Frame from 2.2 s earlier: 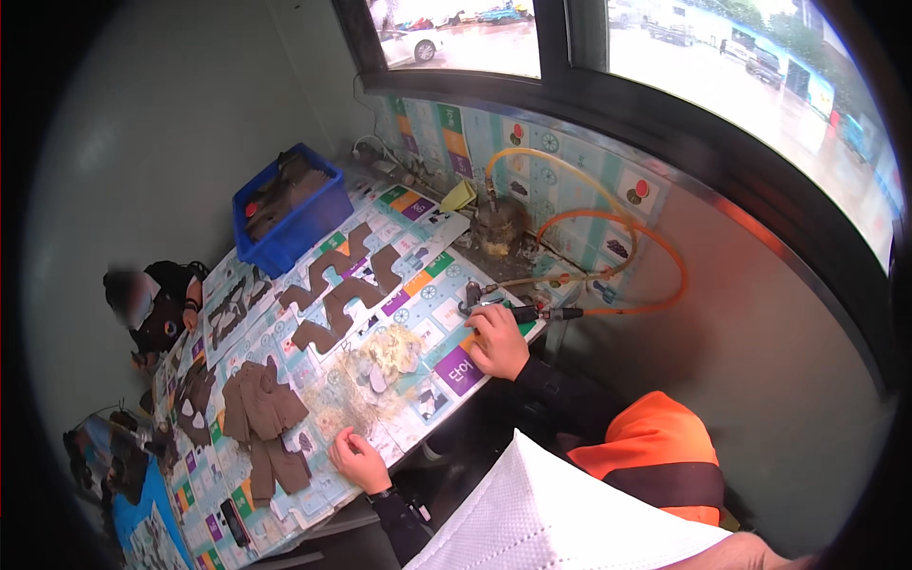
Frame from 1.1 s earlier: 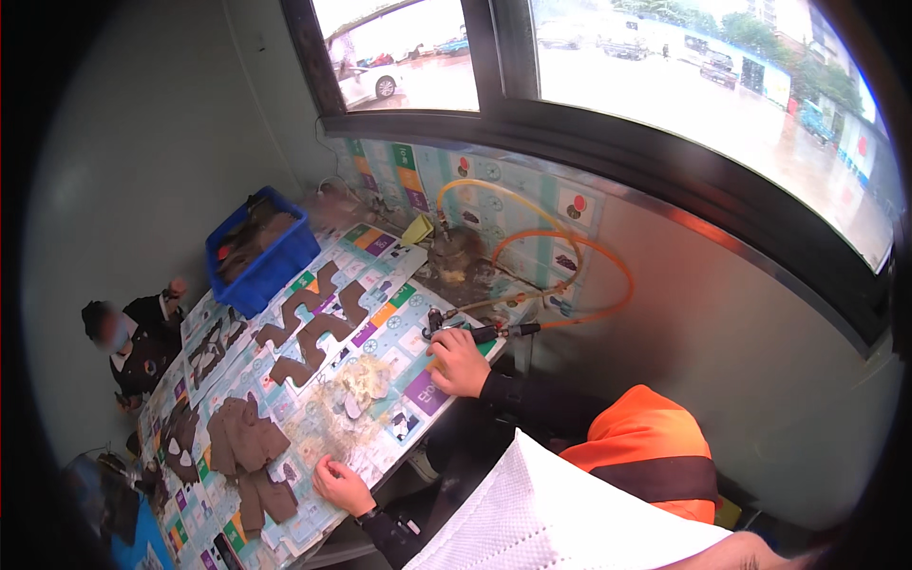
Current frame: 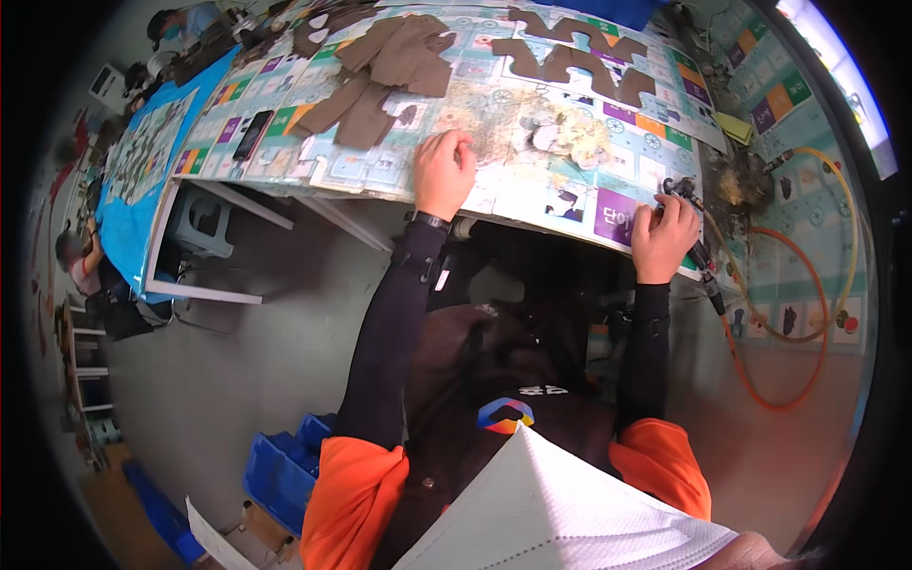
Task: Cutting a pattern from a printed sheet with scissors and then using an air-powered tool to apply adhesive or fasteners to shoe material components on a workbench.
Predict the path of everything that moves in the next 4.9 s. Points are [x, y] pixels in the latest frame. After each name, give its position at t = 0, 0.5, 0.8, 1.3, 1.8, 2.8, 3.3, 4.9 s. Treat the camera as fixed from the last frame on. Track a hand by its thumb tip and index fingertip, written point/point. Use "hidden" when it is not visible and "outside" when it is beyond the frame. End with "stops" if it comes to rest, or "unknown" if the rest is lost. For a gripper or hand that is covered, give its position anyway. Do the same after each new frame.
brown V-shaped shoe piece: [353, 111] [353, 111] [353, 111] [353, 111] [358, 116] [589, 169] [571, 151] [576, 155]
left hand: [464, 147]/[467, 143] [472, 144]/[474, 139] [473, 148]/[474, 144] [415, 119]/[384, 101] [351, 118]/[342, 113] [513, 117]/[543, 112] [511, 112]/[541, 112] [544, 176]/[568, 158]
right hand: [649, 207]/[660, 199] [656, 205]/[666, 196] [655, 207]/[666, 199] [657, 213]/[669, 205] [652, 217]/[660, 208] [618, 197]/[617, 173] [611, 172]/[606, 153] [618, 168]/[614, 153]

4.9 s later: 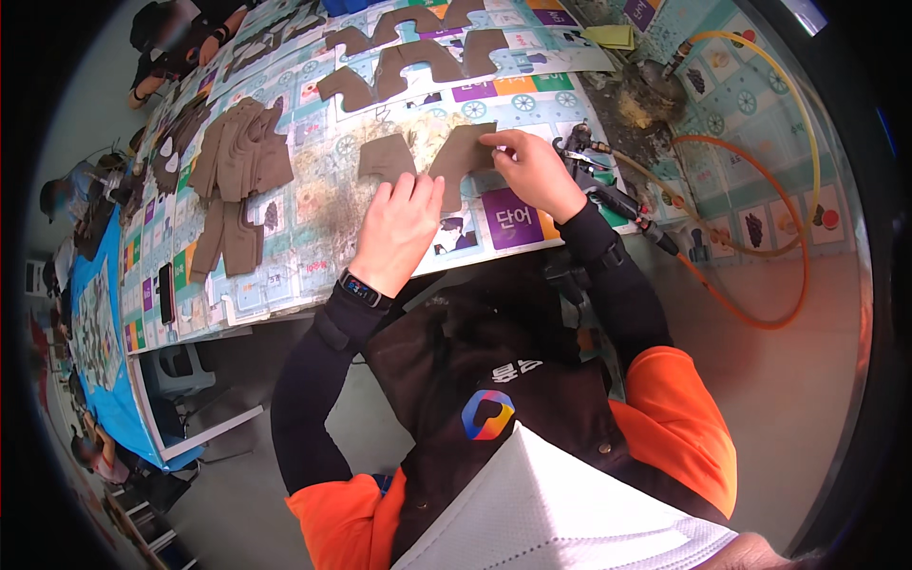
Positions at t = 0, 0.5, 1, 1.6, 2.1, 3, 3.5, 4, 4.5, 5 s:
black adhesive spray gun: [584, 161] [584, 161] [581, 154] [436, 97] [433, 99] [432, 114] [436, 126] [445, 144] [447, 168] [451, 177]
brown V-shaped shoe piece: [445, 168] [434, 178] [420, 185] stops
left hand: [423, 209]/[437, 177] [425, 220]/[420, 185] [353, 232]/[357, 215] stops
right hand: [497, 154]/[487, 138] [536, 168]/[533, 137] [607, 185]/[592, 149] [464, 115]/[473, 117] [462, 116]/[470, 113] [472, 130]/[483, 128] [482, 150]/[483, 142] [498, 171]/[485, 163] [482, 176]/[462, 155] [487, 191]/[465, 168]

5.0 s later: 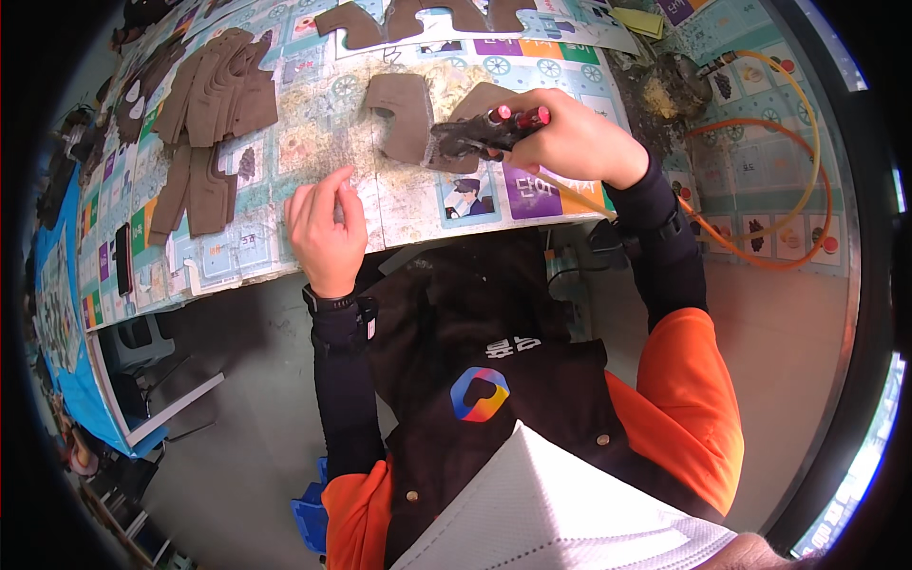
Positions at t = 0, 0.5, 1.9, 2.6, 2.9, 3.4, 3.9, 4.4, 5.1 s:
black adhesive spray gun: [482, 134] [490, 139] [539, 78] [590, 106] [616, 129] [632, 151] stops
brown V-shaped shoe piece: [423, 142] [423, 142] [423, 142] [423, 142] [436, 134] [482, 80] outside [549, 11] [577, 18]
left hand: [344, 185]/[350, 169] [343, 185]/[351, 169] [340, 186]/[347, 171] [338, 172]/[340, 160] [375, 139]/[362, 142] [406, 76]/[394, 78] outside [538, 21]/[545, 25] [509, 3]/outside
right hand: [516, 155]/[489, 126] [522, 156]/[507, 134] [568, 113]/[574, 114] [600, 134]/[597, 107] [623, 162]/[626, 130] [584, 172]/[592, 146] [583, 176]/[586, 159] [582, 177]/[584, 165] [591, 175]/[589, 166]

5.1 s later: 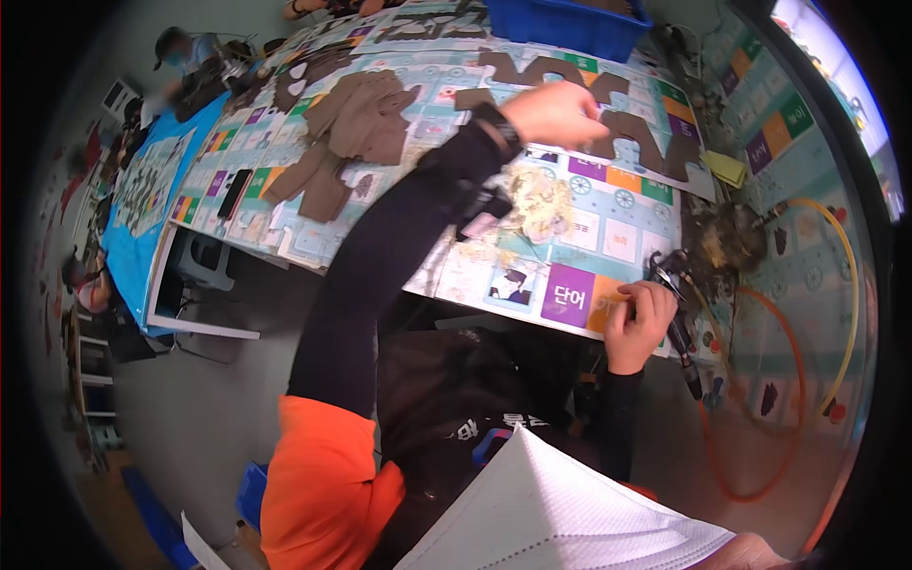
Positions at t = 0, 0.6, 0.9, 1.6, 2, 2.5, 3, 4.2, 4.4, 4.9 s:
black adhesive spray gun: [670, 288] [670, 288] [670, 288] [670, 288] [670, 288] [670, 288] hidden [593, 170] [566, 171] [541, 158]
brown V-shaped shoe piece: [365, 114] [365, 114] [356, 118] [295, 92] [509, 290] [525, 230] [516, 230] stops
left hand: [597, 129]/[585, 119] [384, 93]/[365, 94] [374, 89]/[363, 89] [371, 101]/[385, 74] [444, 292]/[479, 268] [474, 229]/[502, 208] [490, 240]/[501, 214] [438, 245]/[450, 234] stops
right hand: [628, 302]/[628, 293] [635, 296]/[633, 292] [635, 289]/[632, 288] [612, 300]/[594, 269] [572, 280]/[570, 273] [584, 224]/[583, 242] [625, 244]/[639, 239] [634, 210]/[620, 195] [592, 198]/[590, 201] [571, 182]/[576, 192]

